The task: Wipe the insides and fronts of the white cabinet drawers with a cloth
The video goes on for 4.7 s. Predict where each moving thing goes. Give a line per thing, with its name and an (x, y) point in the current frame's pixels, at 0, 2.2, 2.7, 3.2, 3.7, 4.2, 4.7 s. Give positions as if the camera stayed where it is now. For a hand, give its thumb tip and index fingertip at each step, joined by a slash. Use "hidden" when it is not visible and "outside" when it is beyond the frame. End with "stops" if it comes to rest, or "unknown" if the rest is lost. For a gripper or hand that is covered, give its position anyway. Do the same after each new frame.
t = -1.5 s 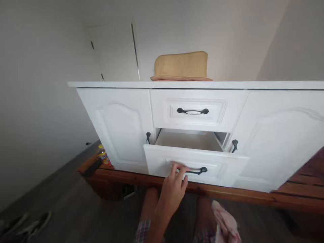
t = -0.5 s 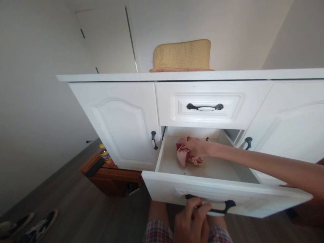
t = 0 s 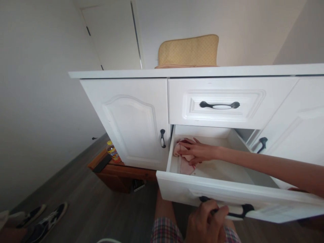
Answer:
pink and red patterned cloth: (185, 157) (221, 148) (223, 144) (225, 141) (278, 184) (242, 182) (180, 171)
left hand: (214, 217)/(224, 209) (214, 216)/(222, 212) (213, 219)/(220, 213) (214, 221)/(222, 212) (216, 220)/(224, 211) (213, 220)/(222, 211) (215, 225)/(223, 214)
right hand: (190, 164)/(178, 156) (225, 149)/(218, 151) unknown

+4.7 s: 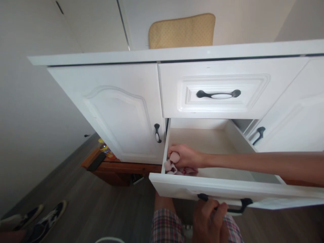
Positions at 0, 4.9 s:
pink and red patterned cloth: (177, 166) (272, 180)
white drawer with black handle: (227, 193) (207, 139)
left hand: (214, 218)/(222, 207) (199, 147)/(203, 137)
right hand: (174, 166)/(170, 160) (269, 179)/(266, 177)

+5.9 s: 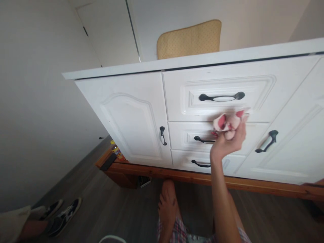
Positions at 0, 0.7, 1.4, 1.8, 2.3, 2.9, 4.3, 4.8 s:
pink and red patterned cloth: (244, 154) (202, 151) (193, 130) (181, 154) (304, 226) (273, 227) hidden outside
white drawer with black handle: (204, 163) (204, 163) (204, 163) (204, 163) (204, 163) (207, 163) (211, 177) (213, 186)
left hand: (171, 199)/(165, 189) (170, 199)/(164, 189) (171, 200)/(165, 189) (169, 200)/(163, 189) (199, 182)/(201, 169) (197, 169)/(203, 163) (199, 183)/(204, 180) (202, 191)/(206, 189)

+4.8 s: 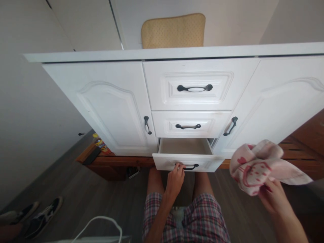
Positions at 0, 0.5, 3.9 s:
pink and red patterned cloth: (261, 167) (205, 152) (164, 147)
white drawer with black handle: (188, 163) (188, 168) (186, 181)
left hand: (182, 171)/(186, 169) (184, 177)/(187, 175) (183, 199)/(190, 193)
right hand: (256, 170)/(250, 172) (218, 153)/(206, 141) (166, 145)/(164, 147)

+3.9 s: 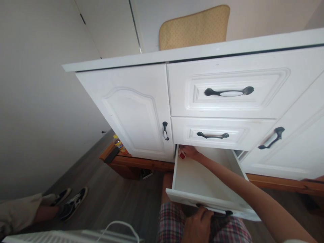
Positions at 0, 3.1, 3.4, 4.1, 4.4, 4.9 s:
pink and red patterned cloth: (182, 154) (207, 150) (202, 156) (189, 171) (181, 180) (220, 183)
white drawer with black handle: (215, 204) (218, 205) (215, 205) (217, 205) (209, 204) (212, 195)
left hand: (206, 220)/(214, 214) (204, 222)/(212, 212) (205, 220)/(211, 212) (206, 217)/(211, 211) (205, 217)/(210, 211) (203, 207)/(208, 201)
right hand: (184, 152)/(182, 153) (208, 163)/(208, 161) (191, 151)/(183, 152) unknown

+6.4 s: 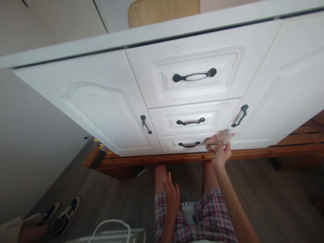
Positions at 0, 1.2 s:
pink and red patterned cloth: (219, 140) (210, 140)
left hand: (174, 184)/(169, 173) (173, 175)/(177, 168)
right hand: (218, 142)/(222, 138) (211, 145)/(206, 141)

